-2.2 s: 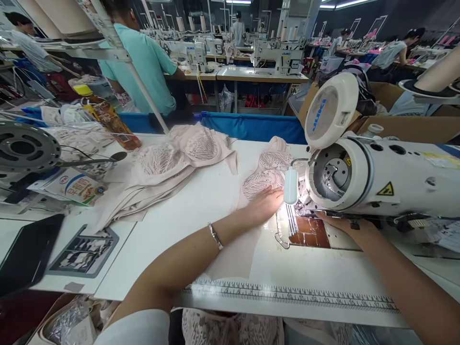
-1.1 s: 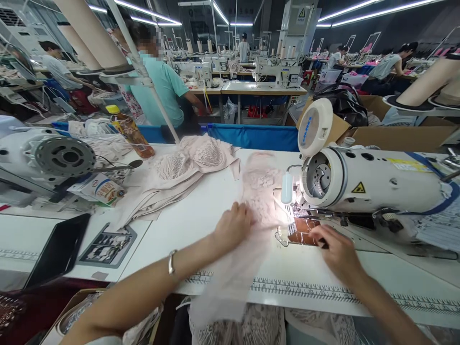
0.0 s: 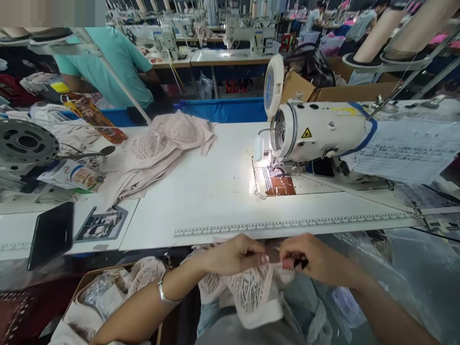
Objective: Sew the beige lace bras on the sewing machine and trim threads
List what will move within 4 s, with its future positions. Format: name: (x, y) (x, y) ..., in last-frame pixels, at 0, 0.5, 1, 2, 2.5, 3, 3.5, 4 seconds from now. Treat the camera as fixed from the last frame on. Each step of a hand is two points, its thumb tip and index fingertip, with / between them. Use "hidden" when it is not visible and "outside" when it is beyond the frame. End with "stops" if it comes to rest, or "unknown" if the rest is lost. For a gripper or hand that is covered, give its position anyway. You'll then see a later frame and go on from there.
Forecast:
beige lace bra: (255, 286) (268, 284) (280, 293) (303, 267) (286, 267) (274, 261) (273, 260) (291, 268)
black thread snips: (300, 261) hidden hidden (329, 290) (313, 279) (345, 268) (346, 261) (321, 269)
left hand: (273, 265)/(254, 272) (260, 253)/(244, 257) (257, 243)/(244, 250) (308, 285)/(307, 266) (286, 261)/(276, 263) (261, 243)/(256, 244) (260, 242)/(253, 243) (297, 269)/(289, 278)
right hand: (283, 265)/(290, 270) (296, 246)/(311, 260) (311, 252)/(319, 265) (305, 274)/(320, 297) (310, 262)/(299, 270) (322, 257)/(326, 269) (323, 251)/(321, 258) (292, 265)/(296, 266)

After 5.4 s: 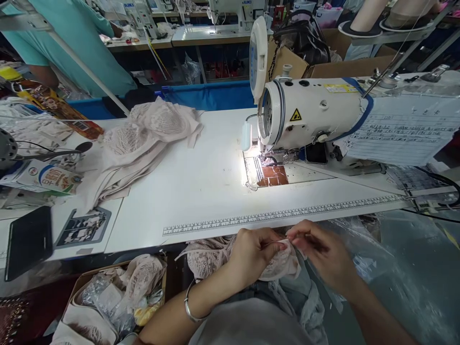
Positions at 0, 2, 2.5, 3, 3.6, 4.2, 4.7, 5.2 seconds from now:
beige lace bra: (279, 261) (243, 256) (214, 257) stops
beige lace bra: (144, 130) (144, 130) (144, 130) (191, 176) (244, 206) (247, 214) (245, 211) (234, 222)
black thread snips: (310, 243) hidden hidden hidden hidden (253, 208) (255, 201) (234, 222)
left hand: (284, 243)/(282, 250) (219, 256)/(216, 263) (164, 159)/(172, 158) (167, 200)/(176, 189) (242, 217)/(239, 228) (241, 209)/(227, 222) (238, 209)/(236, 228) unknown
right hand: (295, 234)/(290, 241) (267, 246)/(268, 249) unknown

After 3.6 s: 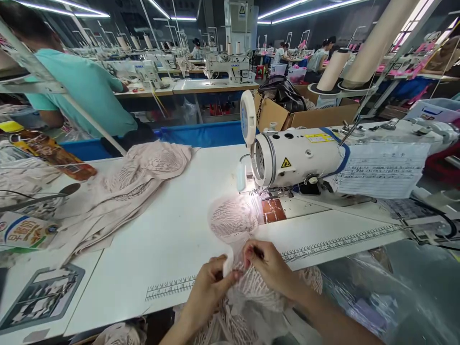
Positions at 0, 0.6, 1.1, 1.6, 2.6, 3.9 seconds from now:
beige lace bra: (243, 251) (247, 261) (244, 256) (234, 273) (281, 253) (271, 247)
black thread snips: hidden (253, 255) (255, 245) (233, 275) (289, 233) (264, 215)
left hand: (242, 268)/(239, 282) (241, 257)/(226, 274) (237, 259)/(236, 282) unknown
right hand: (242, 246)/(248, 262) (237, 258)/(258, 263) (242, 241)/(251, 252) (226, 276)/(242, 282) (281, 235)/(290, 244) (267, 209)/(260, 206)

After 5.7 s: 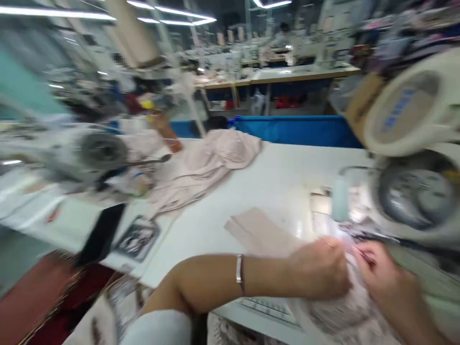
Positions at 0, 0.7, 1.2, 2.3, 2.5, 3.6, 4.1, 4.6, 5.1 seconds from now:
beige lace bra: (341, 287) (358, 312) (358, 312) (355, 306) (356, 306) (355, 295) (349, 295) (350, 287) (351, 274)
black thread snips: hidden (356, 264) (354, 261) (355, 260) (355, 259) (352, 251) (393, 320) (368, 271) (367, 265)
left hand: (357, 283)/(339, 268) (356, 280)/(350, 260) (355, 279)/(350, 261) (353, 277)/(348, 245) (352, 276)/(347, 244) (338, 259)/(328, 259) (351, 285)/(340, 270) (354, 278)/(343, 273) (356, 282)/(343, 259)

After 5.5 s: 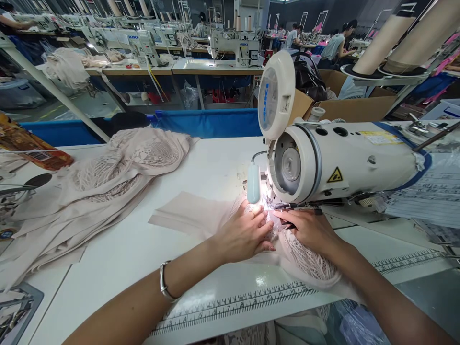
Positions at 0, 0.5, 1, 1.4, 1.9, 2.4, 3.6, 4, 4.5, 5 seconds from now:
beige lace bra: (277, 236) (276, 233) (277, 233) (277, 231) (274, 223) (273, 219) (278, 223) (276, 223) (275, 224) (271, 220)
black thread snips: (288, 225) (287, 224) (300, 230) (301, 239) (292, 226) hidden hidden hidden (292, 226) (288, 226)
left hand: (277, 248)/(271, 224) (277, 248)/(269, 224) (278, 246)/(270, 222) (278, 243)/(268, 225) (274, 237)/(266, 216) (260, 222)/(266, 221) (277, 237)/(267, 227) (270, 235)/(272, 217) (267, 233)/(271, 217) (257, 217)/(268, 212)
right hand: (294, 224)/(271, 213) (296, 222)/(270, 213) (299, 228)/(290, 219) (307, 229)/(280, 223) (303, 222)/(275, 215) unknown

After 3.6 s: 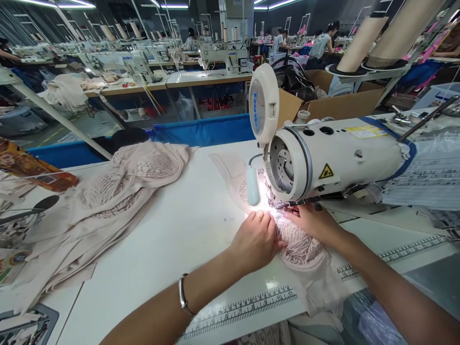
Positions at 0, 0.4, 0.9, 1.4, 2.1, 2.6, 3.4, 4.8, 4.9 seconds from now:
beige lace bra: (282, 222) (280, 223) (278, 223) (274, 220) (273, 222) (268, 222) (260, 217) (253, 205) (253, 205)
black thread snips: hidden hidden (296, 224) (292, 224) (296, 225) (294, 230) (295, 232) (297, 234) (297, 235)
left hand: (282, 236)/(271, 227) (274, 235)/(275, 216) (271, 233)/(274, 216) (260, 218)/(270, 212) (277, 230)/(275, 238) (273, 225)/(274, 226) (268, 220)/(265, 225) (266, 224)/(269, 226) (266, 225)/(269, 231)
right hand: (286, 212)/(288, 209) (293, 210)/(288, 206) (303, 219)/(276, 210) (301, 221)/(277, 211) (300, 222)/(280, 217) (302, 221)/(278, 220) (297, 219)/(274, 218) (299, 221)/(275, 222) (299, 221)/(278, 225)

